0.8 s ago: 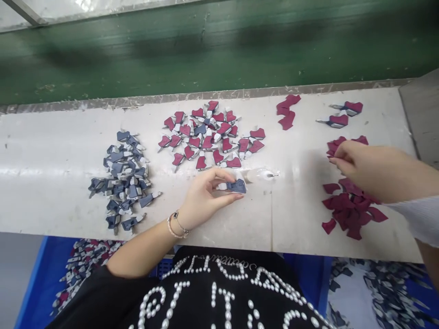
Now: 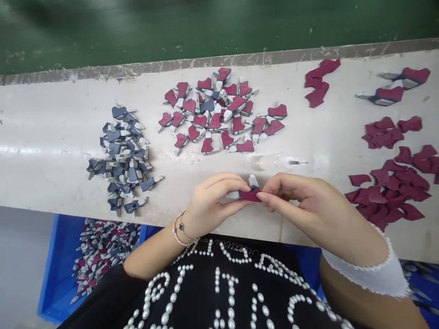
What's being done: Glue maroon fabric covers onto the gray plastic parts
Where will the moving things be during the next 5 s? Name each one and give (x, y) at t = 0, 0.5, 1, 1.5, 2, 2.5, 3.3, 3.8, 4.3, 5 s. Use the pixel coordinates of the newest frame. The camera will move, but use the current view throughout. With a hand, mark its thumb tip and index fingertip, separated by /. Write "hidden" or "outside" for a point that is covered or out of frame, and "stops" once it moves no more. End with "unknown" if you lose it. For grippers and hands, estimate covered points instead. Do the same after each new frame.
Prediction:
gray plastic part: (251, 186) (254, 192) (254, 194) (256, 198) (253, 193) (253, 194) (255, 197) (249, 194) (248, 203) (247, 199)
maroon fabric cover: (250, 196) (252, 200) (252, 202) (254, 209) (254, 200) (254, 199) (254, 203) (252, 199) hidden hidden
left hand: (253, 201)/(252, 190) (258, 211)/(255, 197) (256, 212)/(252, 198) (256, 216)/(256, 206) (255, 207)/(255, 194) (258, 209)/(257, 197) (256, 217)/(254, 201) (254, 210)/(252, 191) (253, 215)/(253, 211) (250, 210)/(249, 202)
right hand: (258, 192)/(266, 207) (261, 198)/(269, 206) (256, 213)/(249, 195) (261, 200)/(263, 207) (250, 203)/(255, 199) (251, 200)/(252, 199) (261, 210)/(246, 173) (261, 204)/(242, 174) (266, 210)/(238, 195) (256, 207)/(235, 185)

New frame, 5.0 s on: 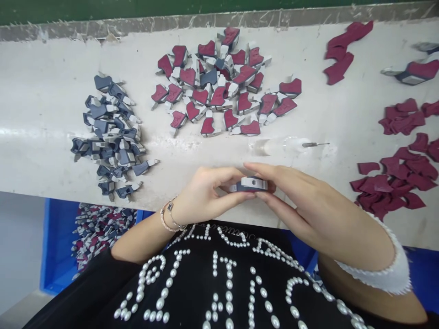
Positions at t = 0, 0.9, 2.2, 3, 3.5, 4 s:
gray plastic part: (251, 185) (217, 127) hidden hidden hidden hidden
clear glue bottle: (285, 146) (285, 146) (413, 183) (434, 136) (382, 141) (358, 146)
gray plastic part: hidden hidden (129, 86) (253, 143) (259, 162) (259, 163)
left hand: (253, 196)/(251, 188) (228, 134)/(221, 140) (135, 91)/(132, 80) (249, 136)/(255, 131) (265, 181)/(263, 152) (265, 180)/(263, 154)
right hand: (261, 193)/(238, 170) (302, 197)/(294, 188) (408, 203)/(348, 159) (339, 176)/(353, 135) (294, 165)/(318, 148) (283, 162)/(308, 148)

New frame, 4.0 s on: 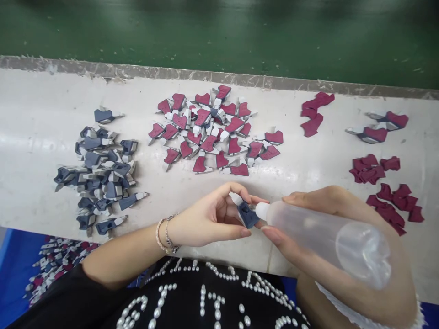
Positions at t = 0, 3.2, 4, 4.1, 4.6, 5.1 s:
clear glue bottle: (326, 238) (379, 216) (275, 187) stops
gray plastic part: (246, 213) (240, 211) (240, 205) (241, 210) (245, 209) (243, 207)
maroon fabric cover: hidden hidden hidden hidden (334, 224) (250, 224)
left hand: (252, 233)/(250, 204) (241, 239)/(241, 203) (244, 225)/(245, 197) (245, 226)/(246, 198) (253, 230)/(243, 205) (245, 220)/(245, 202)
right hand: (266, 229)/(288, 217) (328, 213)/(360, 199) (360, 200)/(374, 198) (358, 206)/(372, 205) (340, 226)/(337, 226) (258, 222)/(260, 226)

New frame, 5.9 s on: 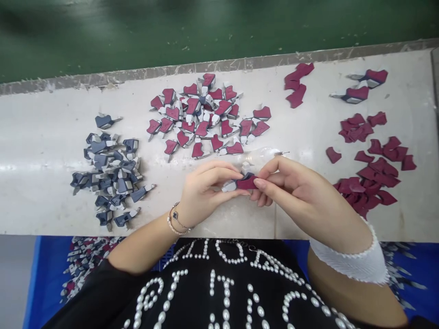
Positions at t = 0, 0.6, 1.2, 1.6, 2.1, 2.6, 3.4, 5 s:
gray plastic part: (244, 180) (250, 190) (251, 195) (250, 195) (251, 197) (246, 186) (248, 188) hidden
maroon fabric cover: (246, 184) (251, 197) (251, 205) (249, 204) (251, 208) (247, 193) hidden hidden
left hand: (251, 195)/(245, 179) (258, 215)/(250, 194) (256, 220)/(252, 202) (253, 222)/(249, 203) (254, 224)/(249, 206) (251, 206)/(247, 184) (253, 208)/(242, 195) unknown
right hand: (253, 178)/(259, 187) (259, 191)/(263, 194) (253, 191)/(260, 202) (258, 196)/(250, 200) (259, 197)/(261, 208) (254, 197)/(237, 175) (255, 198)/(234, 179) unknown

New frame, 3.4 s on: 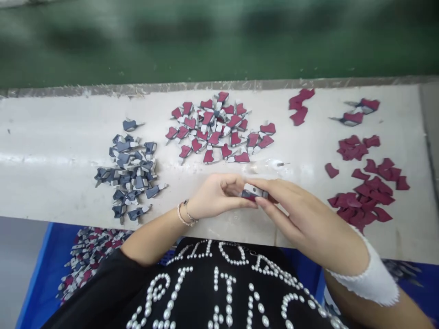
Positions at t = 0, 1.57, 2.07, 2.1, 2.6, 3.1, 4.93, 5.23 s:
clear glue bottle: (270, 165) hidden hidden hidden (324, 190) (317, 191) (367, 230) (313, 208)
gray plastic part: (130, 125) (130, 125) (159, 134) (161, 135) (202, 148) (248, 187) (246, 183) (245, 182)

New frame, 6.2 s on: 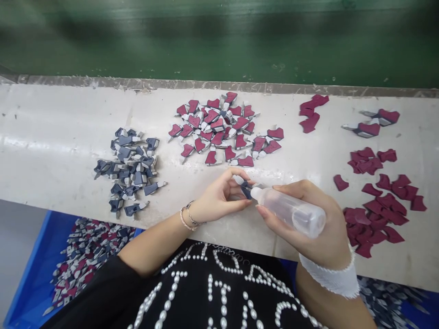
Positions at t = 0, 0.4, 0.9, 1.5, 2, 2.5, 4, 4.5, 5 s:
clear glue bottle: (291, 209) (294, 209) (290, 214) (303, 216) (304, 213) (372, 198) (274, 181) stops
gray plastic part: (246, 189) (247, 189) (247, 187) (245, 187) (248, 194) (246, 195) (255, 203) (254, 198) (257, 204)
maroon fabric cover: hidden hidden hidden hidden hidden hidden (266, 213) (255, 204) (258, 211)
left hand: (253, 203)/(249, 182) (254, 203)/(249, 183) (253, 202)/(249, 181) (251, 202)/(248, 183) (254, 211)/(252, 191) (252, 214)/(241, 190) (257, 214)/(252, 202) (261, 215)/(255, 203) (262, 224)/(256, 210)
right hand: (259, 204)/(272, 202) (260, 204)/(277, 202) (259, 208)/(273, 206) (269, 209)/(286, 212) (266, 205)/(290, 210) (358, 193)/(330, 173) (268, 216)/(270, 215) (263, 204)/(267, 212) (265, 206)/(255, 201)

